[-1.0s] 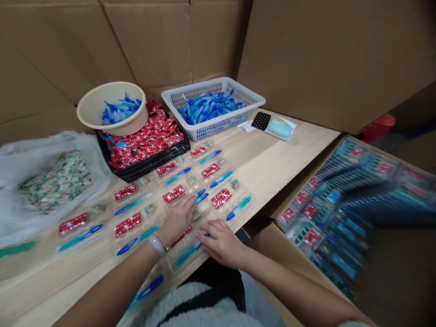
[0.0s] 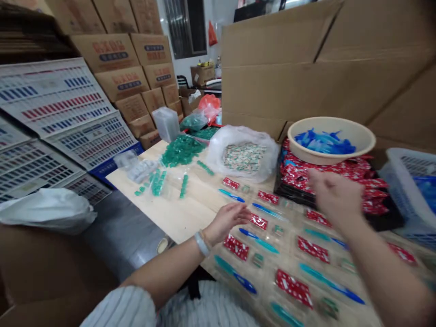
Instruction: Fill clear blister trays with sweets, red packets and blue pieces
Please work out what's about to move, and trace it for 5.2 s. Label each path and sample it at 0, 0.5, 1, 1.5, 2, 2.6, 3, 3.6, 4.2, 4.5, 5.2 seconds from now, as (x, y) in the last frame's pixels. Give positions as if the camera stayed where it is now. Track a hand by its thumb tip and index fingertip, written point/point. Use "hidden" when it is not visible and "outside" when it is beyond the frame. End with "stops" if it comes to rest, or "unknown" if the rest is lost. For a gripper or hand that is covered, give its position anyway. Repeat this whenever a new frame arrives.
clear insert with green sweets: (184, 186) (184, 186) (197, 195) (205, 191) (260, 178) (230, 189) (229, 186) (225, 188) stops
clear insert with green sweets: (205, 168) (205, 168) (205, 168) (205, 168) (205, 168) (205, 168) (205, 168) (207, 168) (211, 161) (249, 188) (280, 207)
left hand: (246, 204)/(251, 208) (159, 188)/(154, 180) (165, 195)/(166, 186) (191, 195)/(196, 193) (225, 199)/(232, 195) (216, 191)/(219, 181) (217, 185)/(218, 178) (203, 177)/(205, 180) (201, 143)/(198, 146) (235, 171)/(234, 171) (261, 193)/(262, 190)
right hand: (314, 178)/(308, 186) (183, 199)/(183, 190) (190, 214)/(189, 208) (205, 212)/(202, 204) (269, 182)/(275, 185) (244, 190)/(255, 185) (240, 184)/(249, 182) (238, 190)/(245, 185) (218, 170)/(221, 167) (252, 201)/(251, 204) (296, 212)/(305, 214)

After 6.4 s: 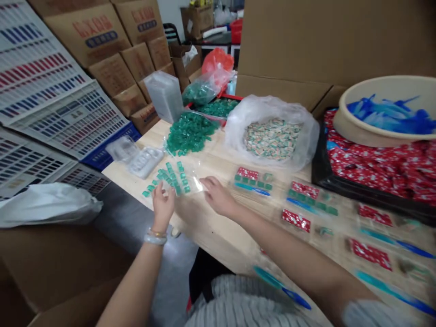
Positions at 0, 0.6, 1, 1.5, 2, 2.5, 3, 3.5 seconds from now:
clear insert with green sweets: (183, 177) (214, 180) (214, 187) (246, 190) (338, 245) (308, 234) (299, 228) (299, 228)
clear insert with green sweets: (173, 178) (173, 178) (173, 178) (182, 174) (208, 173) (271, 212) (282, 224) (318, 271)
left hand: (173, 189)/(166, 181) (195, 190)/(193, 171) (212, 195)/(219, 185) (182, 196)/(195, 181) (211, 180)/(215, 172) (276, 223)/(265, 218) (289, 186)/(298, 216) (294, 242)/(292, 232)
right hand: (211, 194)/(206, 181) (218, 195)/(208, 190) (229, 196)/(231, 179) (266, 197)/(262, 193) (391, 283)/(375, 264) (326, 225)/(313, 212) (335, 234)/(327, 213) (355, 299)/(339, 280)

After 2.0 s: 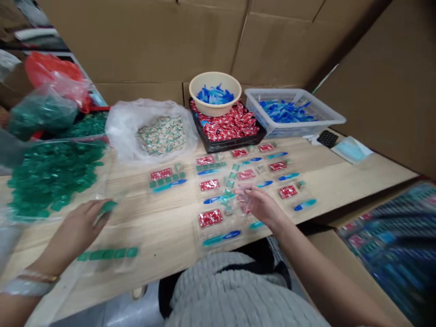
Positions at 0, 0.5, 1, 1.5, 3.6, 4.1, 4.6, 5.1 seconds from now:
clear insert with green sweets: (230, 186) (220, 192) (216, 192) stops
clear insert with green sweets: (106, 209) (176, 200) (187, 204) (219, 214) (217, 230) stops
clear insert with green sweets: (108, 254) (108, 254) (108, 254) (108, 254) (286, 216) (278, 198) (272, 211) (274, 218)
clear insert with green sweets: (26, 293) (26, 293) (26, 293) (26, 293) (197, 200) (245, 192) (254, 211) (241, 199)
left hand: (113, 213)/(116, 201) (185, 206)/(179, 208) (178, 172)/(198, 187) (197, 210)/(200, 202) (188, 207)/(182, 203) (238, 187)/(237, 182) (244, 196)/(244, 193) (232, 190)/(236, 186)
right hand: (248, 189)/(242, 184) (220, 179)/(212, 177) (220, 183)/(213, 172) (241, 212)/(236, 208) (297, 209)/(305, 200) (294, 206)/(298, 196) (286, 198)/(281, 193) (291, 202)/(286, 193)

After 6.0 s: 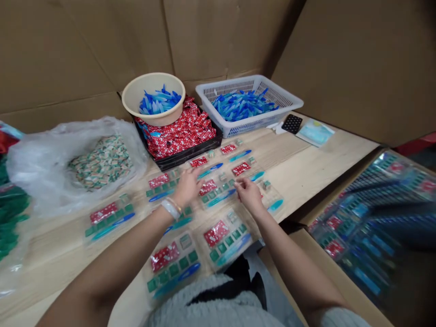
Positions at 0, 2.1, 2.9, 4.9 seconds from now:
clear insert with green sweets: (110, 221) (113, 217) (162, 291) hidden
blister tray with red packet and blue piece: (110, 219) (115, 214) (160, 287) hidden
right hand: (234, 185)/(235, 184) (121, 220)/(122, 211) (177, 277)/(179, 262) (196, 176)/(204, 170)

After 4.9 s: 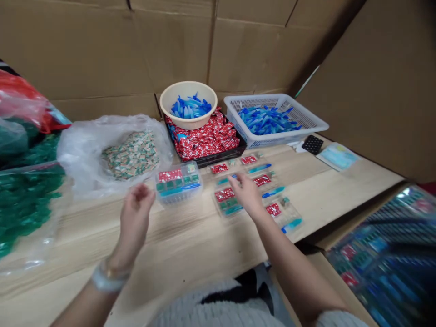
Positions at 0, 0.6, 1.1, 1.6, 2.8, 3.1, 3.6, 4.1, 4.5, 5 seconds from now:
clear insert with green sweets: (233, 203) (214, 200) (174, 176) (179, 182) hidden hidden hidden hidden hidden hidden
blister tray with red packet and blue piece: (232, 199) (214, 194) (174, 173) (180, 174) stops
empty clear insert: hidden hidden hidden hidden hidden hidden hidden hidden outside (68, 302)
left hand: (166, 192)/(163, 187) (198, 195)/(198, 193) (168, 172)/(173, 173) (146, 189)/(148, 189) outside outside outside outside outside outside
right hand: (223, 179)/(228, 175) (231, 192)/(235, 175) (189, 163)/(192, 158) (209, 169)/(208, 168) outside outside outside outside outside outside

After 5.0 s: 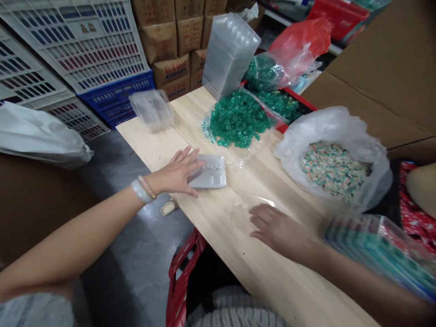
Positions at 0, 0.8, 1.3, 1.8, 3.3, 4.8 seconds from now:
stack of empty clear inserts: (206, 172) (198, 170) (198, 169) (207, 165) (203, 158) (191, 168)
empty clear insert: hidden hidden hidden (210, 163) (209, 158) (261, 182)
left hand: (196, 198)/(203, 163) (196, 185)/(207, 164) (196, 183)/(207, 164) (199, 180)/(202, 150) (201, 175)/(203, 143) (192, 184)/(203, 160)
right hand: (251, 227)/(249, 223) (205, 186)/(205, 176) (206, 184)/(205, 177) (211, 177)/(207, 177) (211, 174)/(208, 176) (199, 182)/(203, 181)

